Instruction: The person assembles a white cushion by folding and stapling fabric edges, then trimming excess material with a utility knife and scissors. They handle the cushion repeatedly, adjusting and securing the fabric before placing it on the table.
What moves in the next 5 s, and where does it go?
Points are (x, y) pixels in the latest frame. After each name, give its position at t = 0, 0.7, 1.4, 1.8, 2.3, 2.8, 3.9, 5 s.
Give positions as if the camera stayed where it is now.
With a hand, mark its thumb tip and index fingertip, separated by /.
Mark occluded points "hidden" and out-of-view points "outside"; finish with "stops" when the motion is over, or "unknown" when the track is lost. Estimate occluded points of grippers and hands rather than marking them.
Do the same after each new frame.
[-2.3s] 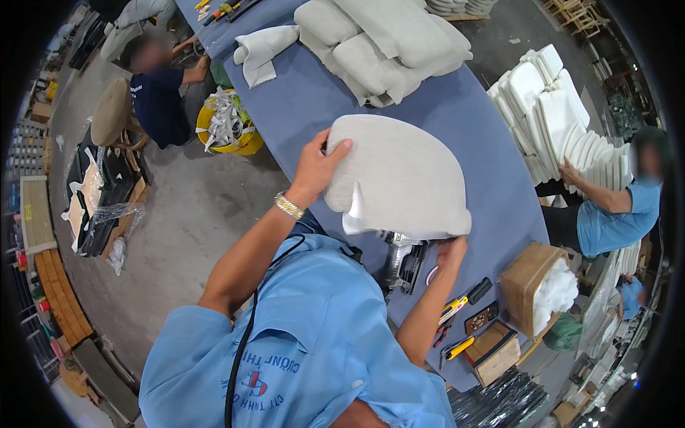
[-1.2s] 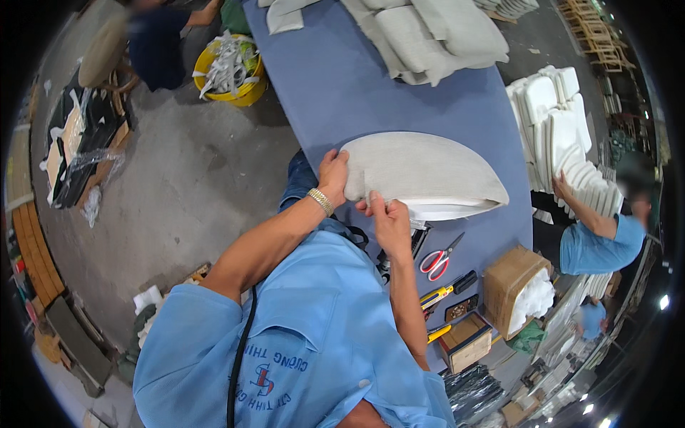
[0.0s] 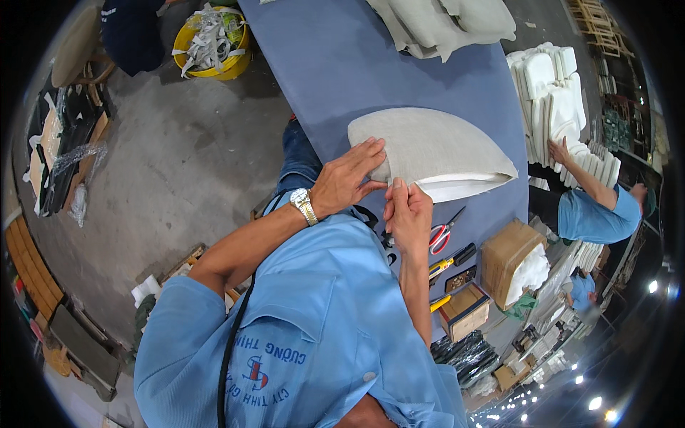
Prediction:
light grey fabric-covered cushion: (432, 153) (435, 146) (439, 136) (443, 133) (445, 134) (449, 139) (438, 149) (449, 121)
left hand: (378, 187)/(385, 150) (385, 173)/(394, 144) (378, 157)/(385, 130) (382, 144)/(375, 107) (378, 146)/(378, 108) (373, 146)/(379, 113) (380, 181)/(388, 131) (373, 130)/(371, 96)
right hand: (396, 177)/(385, 196) (404, 165)/(394, 184) (389, 157)/(382, 169) (378, 151)/(372, 159) (378, 150)/(369, 158) (399, 145)/(383, 165) (396, 173)/(388, 193) (378, 136)/(371, 142)

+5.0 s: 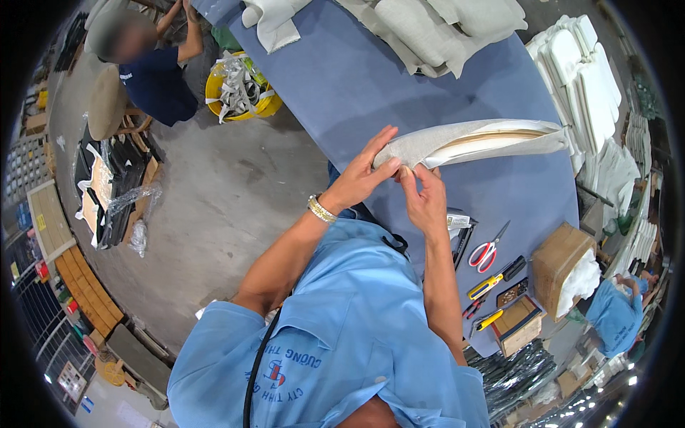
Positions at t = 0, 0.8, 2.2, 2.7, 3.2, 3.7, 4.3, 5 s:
light grey fabric-covered cushion: (471, 142) (471, 157) (462, 163) (460, 163) (471, 161) (472, 156) (467, 177) (415, 201)
silver pneumatic staple gun: (459, 231) (451, 228) (431, 230) (418, 238) (418, 220) (467, 233) (455, 248) (455, 248)
left hand: (396, 166)/(391, 129) (407, 183)/(399, 141) (405, 201)/(408, 152) (388, 201)/(406, 158) (386, 188)/(410, 146) (399, 188)/(415, 147) (392, 210)/(421, 172) (295, 218)/(321, 177)
right hand: (401, 172)/(397, 177) (432, 244)/(457, 230) (414, 250)/(424, 228) (402, 248)/(412, 229) (404, 238)/(412, 214) (452, 235)/(469, 227) (534, 180)/(547, 181) (474, 224)/(472, 228)

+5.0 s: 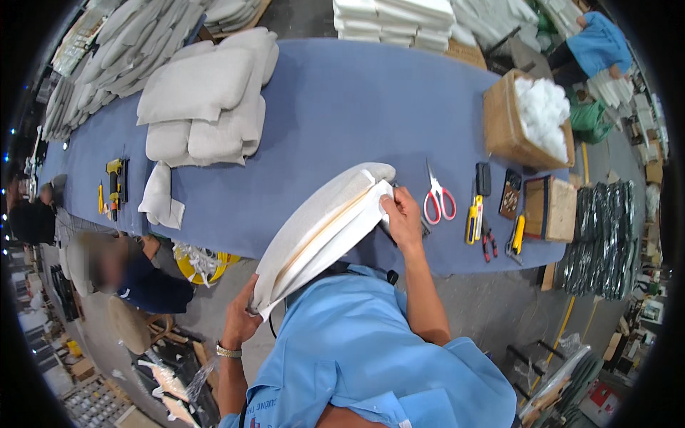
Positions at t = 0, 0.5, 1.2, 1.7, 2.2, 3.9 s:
light grey fabric-covered cushion: (321, 233) (332, 225) (336, 213) stops
left hand: (267, 312)/(257, 276) (316, 243)/(316, 215) (373, 228)/(373, 177) (359, 225)/(357, 193) (374, 222)/(375, 192) (364, 218)/(382, 171)
right hand: (382, 199)/(387, 201) (390, 194)/(395, 196) (391, 203)/(392, 187) (386, 208)/(378, 188) (391, 210)/(389, 201) (369, 204)/(373, 208)

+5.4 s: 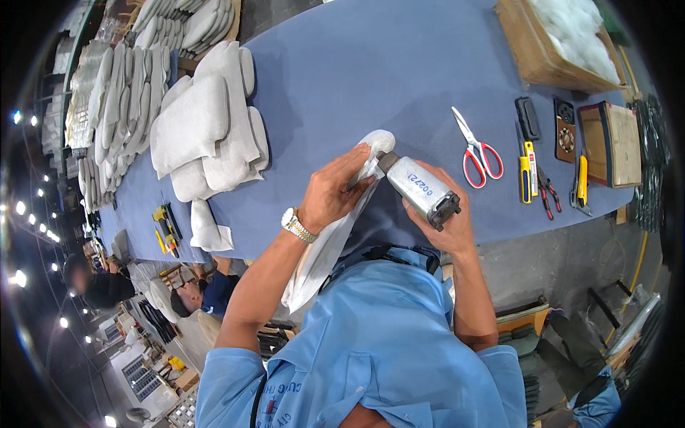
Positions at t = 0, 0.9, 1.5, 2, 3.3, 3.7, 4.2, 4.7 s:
light grey fabric-covered cushion: (334, 219) (339, 217) (341, 216) (342, 216) (356, 215) (352, 218) (358, 214) (358, 220)
silver pneumatic staple gun: (418, 188) (417, 185) (420, 193) (414, 195) (453, 206) (447, 214) (437, 226) (437, 226)
left hand: (370, 182)/(370, 153) (375, 183)/(378, 151) (374, 184)/(376, 155) (374, 186)/(375, 156) (403, 222)/(372, 171) (399, 237)/(375, 184) (408, 230)/(405, 172) (384, 213)/(374, 176)
right hand: (408, 206)/(412, 165) (406, 204)/(404, 159) (409, 208)/(410, 165) (402, 211)/(403, 166) (434, 220)/(433, 196) (400, 192)/(414, 191) (420, 179)/(425, 189) (433, 183)/(435, 194)

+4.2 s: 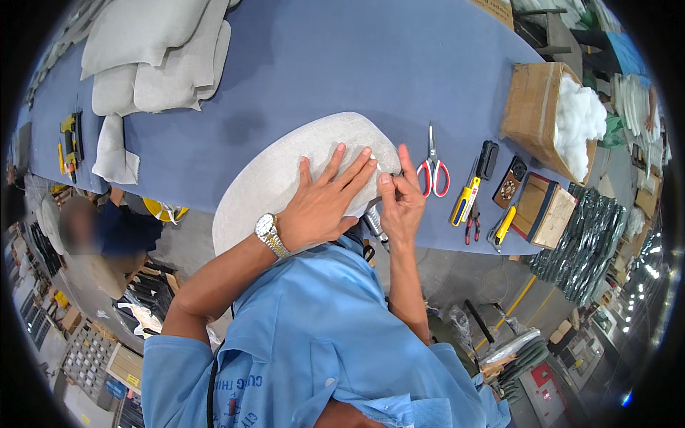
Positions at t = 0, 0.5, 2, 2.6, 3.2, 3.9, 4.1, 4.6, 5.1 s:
light grey fabric-covered cushion: (303, 187) (296, 190) (328, 193) (330, 181) (337, 174) (350, 166) (354, 165) (349, 181) (349, 181)
left hand: (351, 220)/(372, 164) (327, 193)/(331, 151) (385, 219)/(385, 151) (375, 215)/(388, 166) (355, 212)/(395, 171) (348, 208)/(389, 172) (347, 205)/(393, 169) (385, 181)/(387, 135) (380, 180)/(387, 136)
right hand: (382, 176)/(380, 185) (387, 181)/(383, 191) (400, 165)/(404, 172) (406, 172)/(402, 172) (404, 181)/(399, 194) (401, 178)/(393, 193) (402, 175)/(394, 190) (401, 171)/(391, 185) (396, 173)/(383, 181)

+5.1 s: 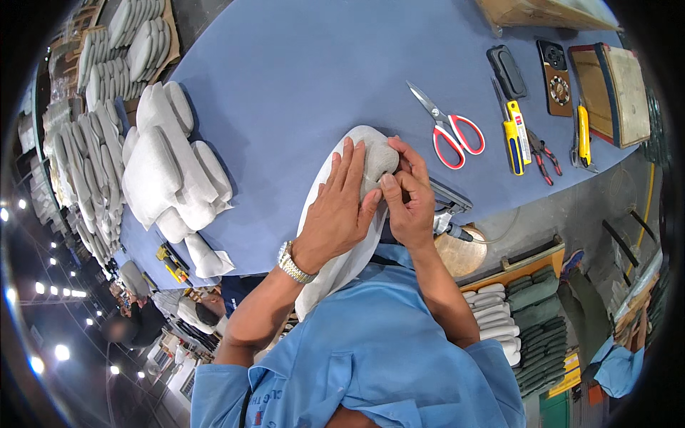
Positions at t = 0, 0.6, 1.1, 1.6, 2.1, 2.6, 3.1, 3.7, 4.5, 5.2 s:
light grey fabric-covered cushion: (340, 214) (342, 221) (336, 228) (339, 222) (335, 213) (338, 205) (335, 198) (332, 203) (336, 219) (337, 225)
silver pneumatic staple gun: (447, 210) (447, 210) (419, 192) (450, 219) (430, 224) (436, 230) (429, 246) (429, 226) (424, 224) (424, 217)
left hand: (375, 192)/(356, 143) (376, 196)/(358, 144) (366, 186)/(352, 134) (377, 190)/(365, 139) (369, 201)/(367, 143) (377, 207)/(370, 144) (368, 212)/(371, 145) (379, 215)/(368, 140) (373, 207)/(351, 150) (376, 222)/(351, 155)
right hand: (384, 177)/(381, 189) (379, 178)/(381, 185) (402, 211)/(405, 181) (430, 239)/(433, 184) (414, 239)/(409, 184) (412, 244)/(412, 191) (407, 250)/(405, 194) (402, 235)/(402, 185) stops

